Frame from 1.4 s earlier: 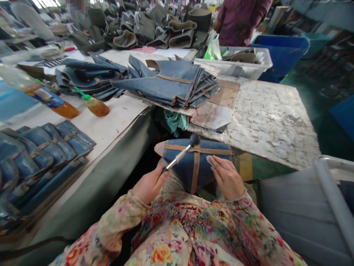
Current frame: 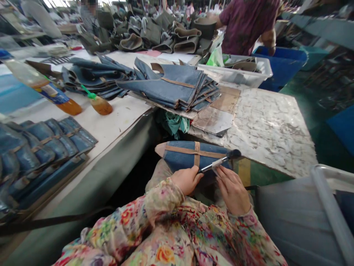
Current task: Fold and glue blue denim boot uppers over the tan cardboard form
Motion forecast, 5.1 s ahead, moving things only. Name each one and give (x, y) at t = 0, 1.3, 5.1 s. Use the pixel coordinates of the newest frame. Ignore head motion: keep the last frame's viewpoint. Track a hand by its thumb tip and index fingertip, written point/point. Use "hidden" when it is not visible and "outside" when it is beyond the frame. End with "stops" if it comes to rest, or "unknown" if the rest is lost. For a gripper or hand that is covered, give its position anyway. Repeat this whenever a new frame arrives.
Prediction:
small hammer with black grip: (216, 164) (116, 120) (113, 124)
blue denim boot upper with tan strips: (195, 159) (196, 165) (251, 78)
small grey pressing tool: (216, 170) (234, 161) hidden
left hand: (203, 176)/(197, 177) (111, 130)/(109, 124) (202, 46)/(189, 74)
right hand: (219, 179)/(214, 168) (227, 165)/(230, 159) unknown

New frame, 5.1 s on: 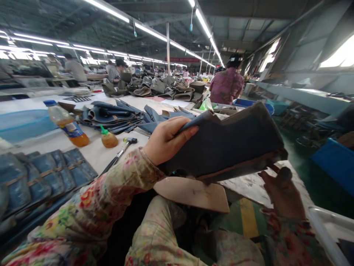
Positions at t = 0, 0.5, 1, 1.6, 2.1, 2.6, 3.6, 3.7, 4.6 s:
blue denim boot upper with tan strips: (224, 146) (216, 146) (185, 147) (196, 210) (192, 197) (192, 197) (191, 195) stops
small grey pressing tool: hidden (274, 164) (230, 127) (232, 198) (233, 219) (234, 219) (235, 220) (259, 215) (219, 197)
left hand: (198, 130)/(191, 137) (179, 136)/(176, 137) (134, 157)/(135, 154) (155, 182)/(158, 176) (209, 201)/(215, 193) (209, 199)/(213, 194) (219, 203)/(221, 196) (224, 205)/(224, 197) (215, 201)/(216, 195)

